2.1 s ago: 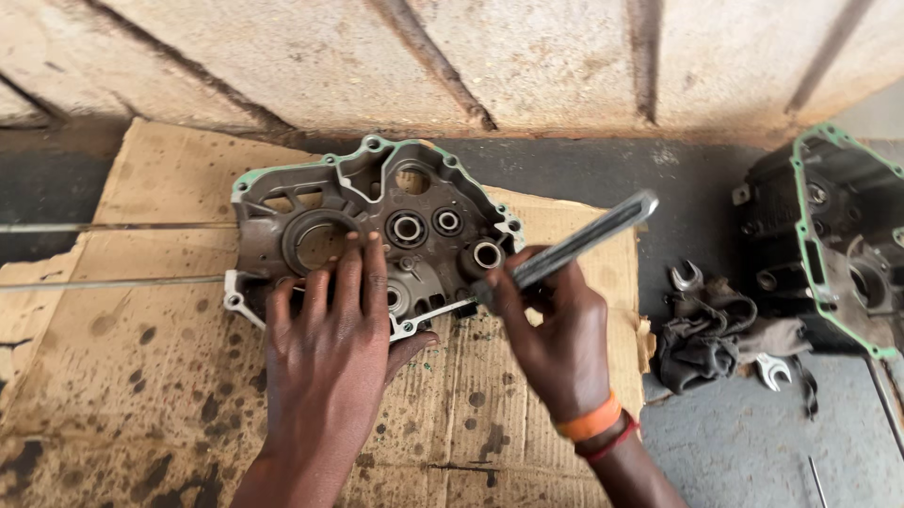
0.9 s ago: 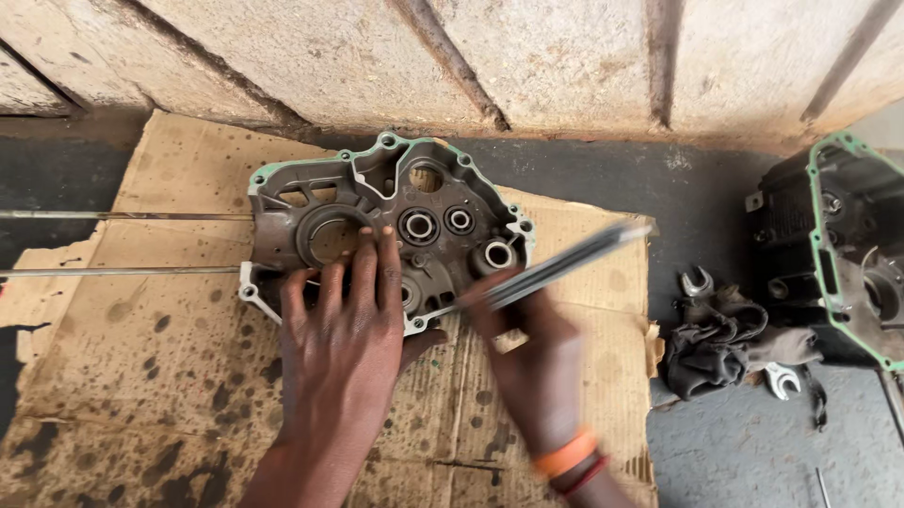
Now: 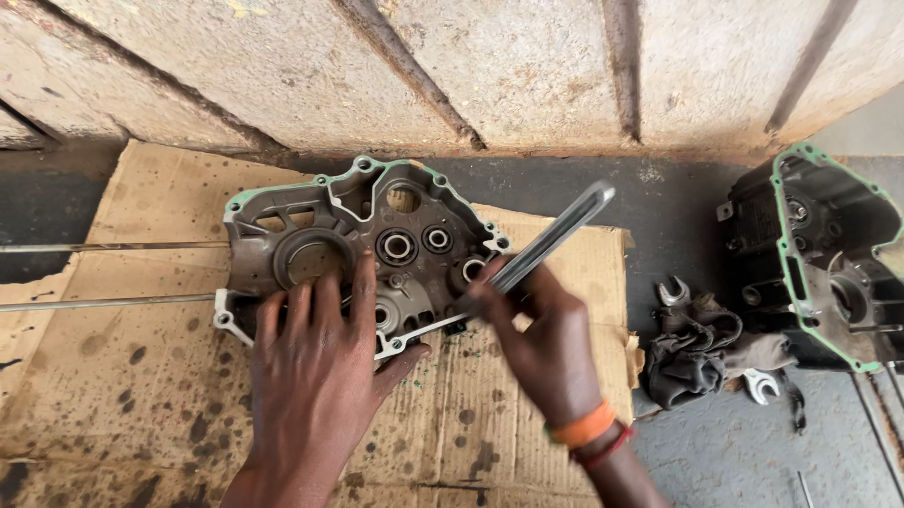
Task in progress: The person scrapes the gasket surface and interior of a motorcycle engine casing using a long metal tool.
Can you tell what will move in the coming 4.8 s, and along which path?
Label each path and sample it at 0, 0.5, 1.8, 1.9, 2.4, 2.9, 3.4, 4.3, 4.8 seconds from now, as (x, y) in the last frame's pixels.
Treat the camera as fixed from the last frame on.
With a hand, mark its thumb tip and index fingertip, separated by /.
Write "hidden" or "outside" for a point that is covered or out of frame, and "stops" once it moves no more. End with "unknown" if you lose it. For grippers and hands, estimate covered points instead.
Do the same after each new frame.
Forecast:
grey engine casing half with two long studs: (364, 257) (381, 277) (317, 304) (314, 305) (313, 306) (313, 301) (313, 305) (315, 301) (301, 269)
long metal scraper tool: (540, 248) (625, 254) (487, 266) (485, 251) (494, 254) (503, 253) (504, 251) (507, 262) (479, 205)
left hand: (423, 352)/(361, 252) (390, 390)/(358, 273) (463, 428)/(380, 283) (456, 439)/(382, 285) (455, 442)/(383, 276) (447, 449)/(384, 277) (446, 448)/(385, 279) (443, 433)/(390, 281) (451, 356)/(406, 286)
right hand: (479, 300)/(487, 281) (574, 261)/(573, 257) (461, 319)/(463, 308) (468, 307)/(461, 295) (474, 305)/(462, 292) (479, 307)/(470, 295) (476, 307)/(467, 295) (479, 317)/(473, 309) (457, 257)/(458, 247)

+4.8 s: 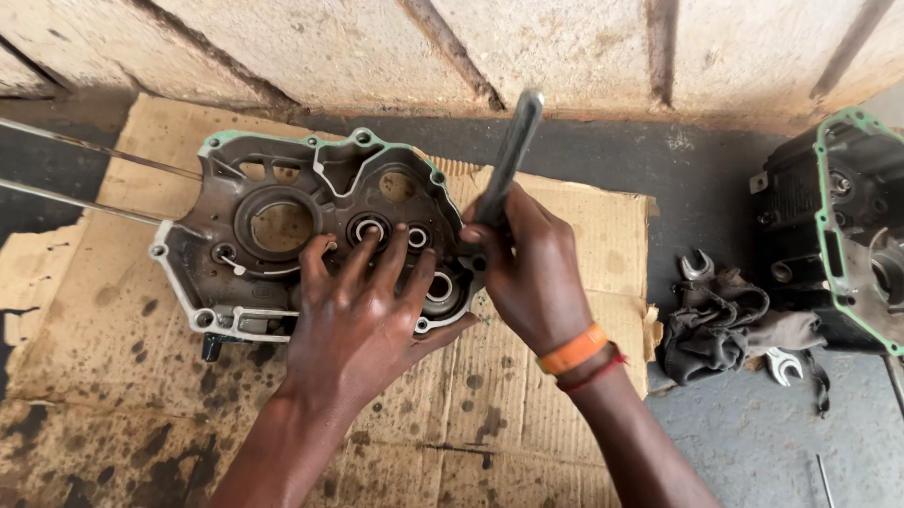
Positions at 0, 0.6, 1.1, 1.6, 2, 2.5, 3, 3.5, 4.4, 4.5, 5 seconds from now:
grey engine casing half with two long studs: (322, 237) (326, 226) (314, 230) (310, 231) (307, 224) (308, 222) (308, 220) (309, 222) (309, 226) (310, 223) (319, 229)
long metal scraper tool: (503, 178) (525, 170) (514, 176) (516, 189) (511, 180) (515, 191) (530, 193) (534, 206) (515, 171) (523, 183) (502, 113)
left hand: (468, 330)/(425, 259) (448, 314)/(423, 233) (427, 323)/(413, 236) (427, 324)/(413, 236) (426, 324)/(415, 236) (423, 324)/(415, 235) (422, 324)/(414, 234) (425, 328)/(415, 234) (421, 329)/(414, 240) (420, 328)/(410, 243) (418, 345)/(414, 256)
right hand: (478, 231)/(480, 221) (490, 215)/(492, 206) (488, 226)/(486, 216) (479, 239)/(488, 231) (473, 227)/(478, 220) (480, 237)/(480, 232) (497, 242)/(489, 238) (494, 254)/(493, 249) (483, 217)/(482, 208) (487, 227)/(485, 223) (457, 163)/(464, 156)

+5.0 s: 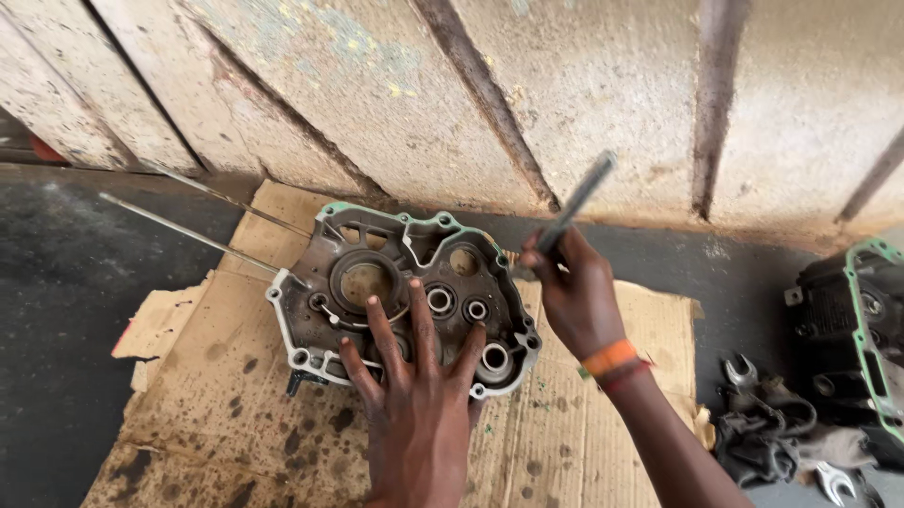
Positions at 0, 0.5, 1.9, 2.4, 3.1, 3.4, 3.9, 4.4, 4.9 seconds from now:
grey engine casing half with two long studs: (403, 301) (406, 303) (398, 300) (396, 303) (398, 301) (395, 304) (391, 313) stops
long metal scraper tool: (564, 217) (510, 158) (538, 194) (538, 203) (548, 206) (549, 221) (557, 253) (559, 284) (570, 272)
left hand: (480, 413)/(480, 331) (481, 406)/(484, 326) (466, 411)/(479, 324) (466, 409)/(474, 330) (459, 403)/(475, 325) (450, 401)/(471, 333) (437, 401)/(460, 360) stops
right hand: (523, 255)/(529, 248) (482, 206)/(486, 200) (514, 237)/(514, 227) (512, 250)/(514, 244) (516, 247)/(519, 242) (519, 264)/(520, 260) (530, 296)/(525, 289) (525, 322)/(531, 314) (528, 311)/(530, 304)

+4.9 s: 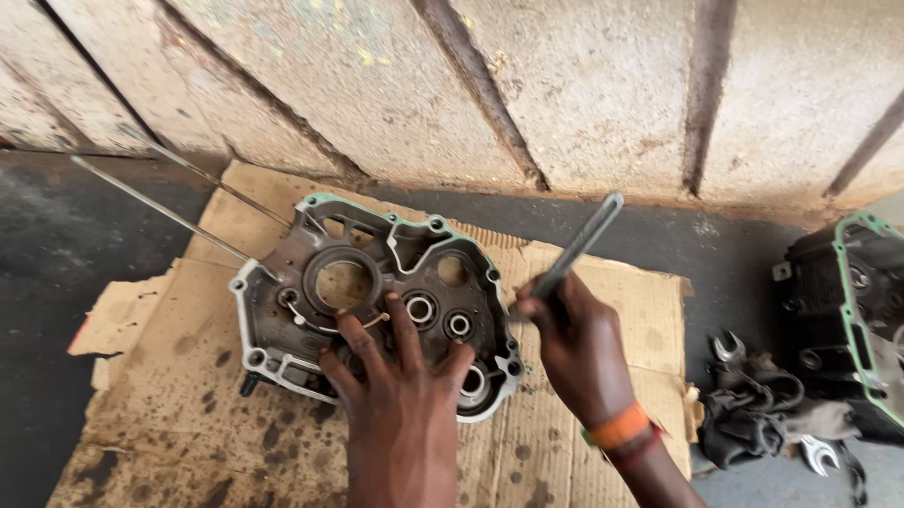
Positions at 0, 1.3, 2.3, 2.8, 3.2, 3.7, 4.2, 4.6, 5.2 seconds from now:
grey engine casing half with two long studs: (377, 306) (378, 300) (369, 366) (372, 379) (370, 381) (369, 381) (360, 380) (364, 375) (360, 372)
long metal scraper tool: (566, 258) (557, 249) (538, 315) (529, 284) (558, 281) (545, 271) (432, 276) (424, 295) (436, 287)
left hand: (424, 397)/(459, 349) (432, 386)/(453, 349) (425, 441)/(410, 433) (442, 350)/(361, 264) (432, 355)/(376, 265) (434, 355)/(375, 275) (440, 357)/(365, 263) stops
right hand: (523, 300)/(525, 292) (517, 298)/(521, 292) (511, 361)/(506, 351) (500, 329)/(494, 322) (513, 320)/(504, 312) (501, 317)/(496, 312) (435, 305)/(420, 315) (429, 317)/(420, 322) (445, 313)/(434, 316)

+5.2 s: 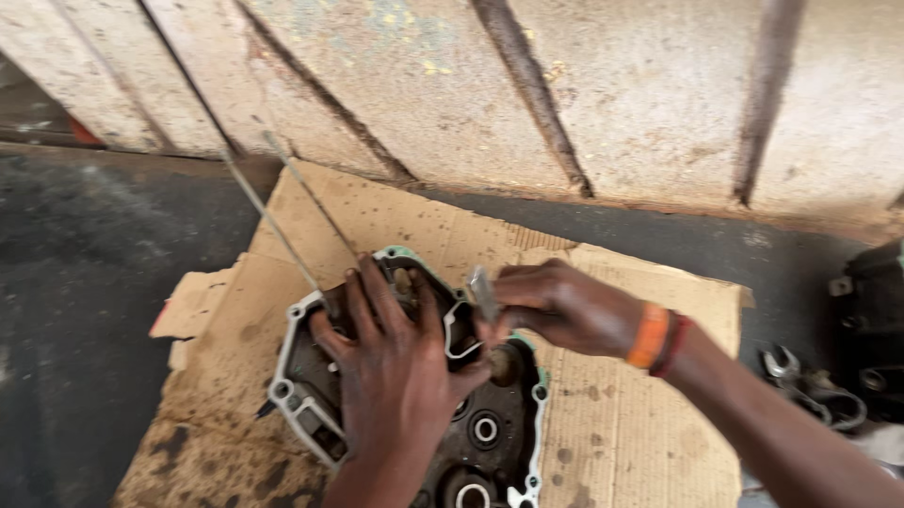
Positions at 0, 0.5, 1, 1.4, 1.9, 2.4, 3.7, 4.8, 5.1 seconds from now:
long metal scraper tool: (486, 305) (491, 295) (500, 266) (527, 278) (533, 268) (527, 267) (551, 268) (541, 265) (553, 267)
right hand: (495, 332)/(484, 335) (495, 324)/(483, 325) (505, 314)/(498, 307) (522, 317)/(502, 310) (522, 315)/(513, 311) (521, 320)/(513, 314) (535, 318)/(526, 315) stops

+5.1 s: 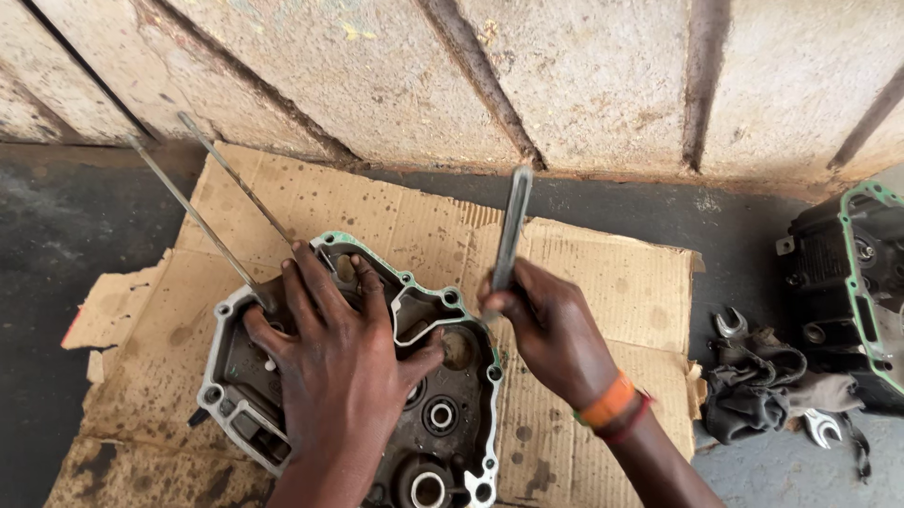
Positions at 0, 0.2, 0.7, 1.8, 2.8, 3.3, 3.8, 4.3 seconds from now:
long metal scraper tool: (508, 243) (508, 240) (516, 243) (494, 232) (499, 239) (500, 225) (493, 228) (489, 233)
left hand: (440, 351)/(358, 267) (441, 349)/(358, 264) (438, 350)/(356, 268) (437, 346)/(352, 260) (437, 332)/(351, 258) stops
right hand: (490, 296)/(488, 292) (491, 296)/(492, 293) (497, 299)/(495, 296) (470, 284)/(471, 260) (487, 295)/(481, 280) (482, 280)/(478, 272) (480, 279)/(473, 265) (479, 277)/(473, 264)

